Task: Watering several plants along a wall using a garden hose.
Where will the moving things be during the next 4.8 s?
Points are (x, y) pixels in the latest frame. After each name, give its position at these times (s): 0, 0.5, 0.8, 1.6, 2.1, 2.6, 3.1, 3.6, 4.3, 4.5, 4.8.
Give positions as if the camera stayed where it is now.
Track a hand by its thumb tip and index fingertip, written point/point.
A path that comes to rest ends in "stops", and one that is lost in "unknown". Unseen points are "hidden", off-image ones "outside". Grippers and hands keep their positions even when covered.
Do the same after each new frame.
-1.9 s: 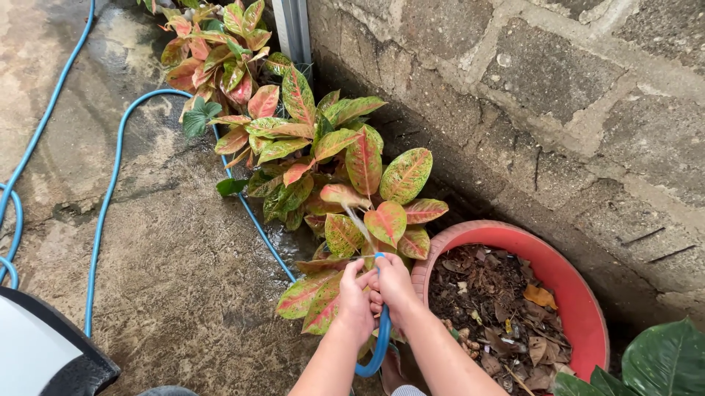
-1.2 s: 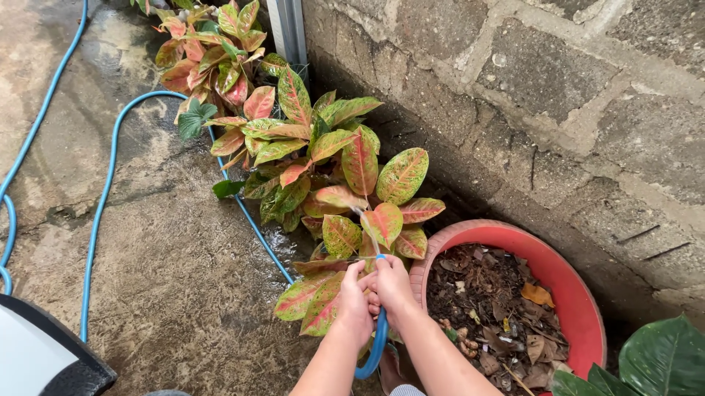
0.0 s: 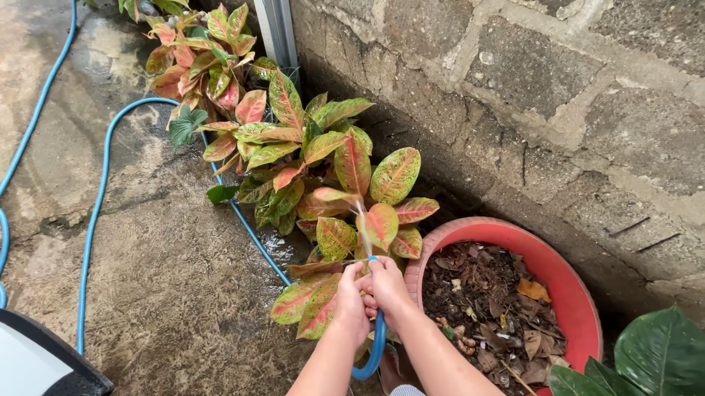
left hand: (357, 262)/(379, 274) (359, 263)/(379, 280) (358, 265)/(375, 284) (358, 268)/(382, 280) (356, 268)/(381, 279) (354, 268)/(380, 279) (355, 266)/(382, 280) (355, 267)/(375, 287) (354, 269)/(376, 285) (354, 270)/(379, 283) (354, 270)/(374, 289)

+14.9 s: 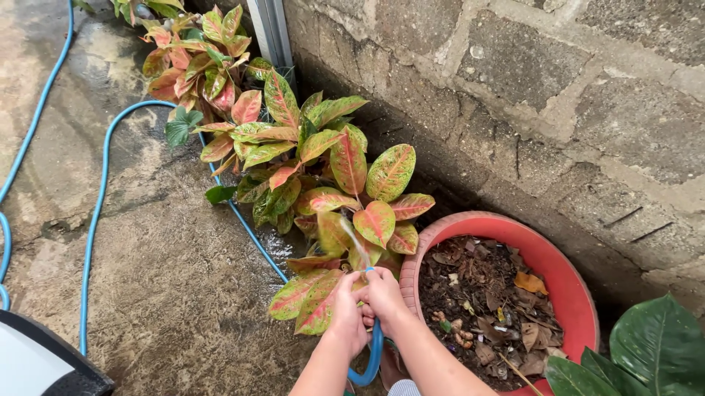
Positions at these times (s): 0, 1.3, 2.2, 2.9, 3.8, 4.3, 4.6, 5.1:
blue garden hose: (378, 337) (375, 336) (374, 312) (377, 310) (382, 302) (384, 307) (385, 311) (385, 315)
left hand: (354, 272)/(369, 297) (354, 271)/(369, 293) (335, 247)/(373, 260) (343, 249)/(373, 258) (360, 260)/(372, 260) (350, 248)/(374, 267) (352, 249)/(377, 268) (353, 253)/(375, 273)
right hand: (369, 271)/(365, 273) (371, 270)/(366, 271) (370, 242)/(368, 241) (368, 241)/(364, 243) (369, 236)/(364, 237) (375, 241)/(372, 243) (377, 243)/(373, 247) (375, 249)/(371, 253)

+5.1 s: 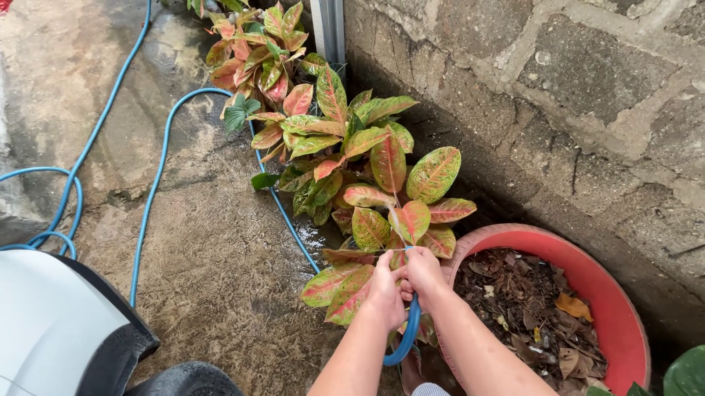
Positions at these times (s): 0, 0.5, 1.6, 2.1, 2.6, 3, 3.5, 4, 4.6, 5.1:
right hand: (411, 249)/(406, 253) (405, 251)/(403, 256) (406, 252)/(403, 256) (405, 252)/(403, 257) (405, 253)/(401, 255) (404, 256)/(401, 256) stops

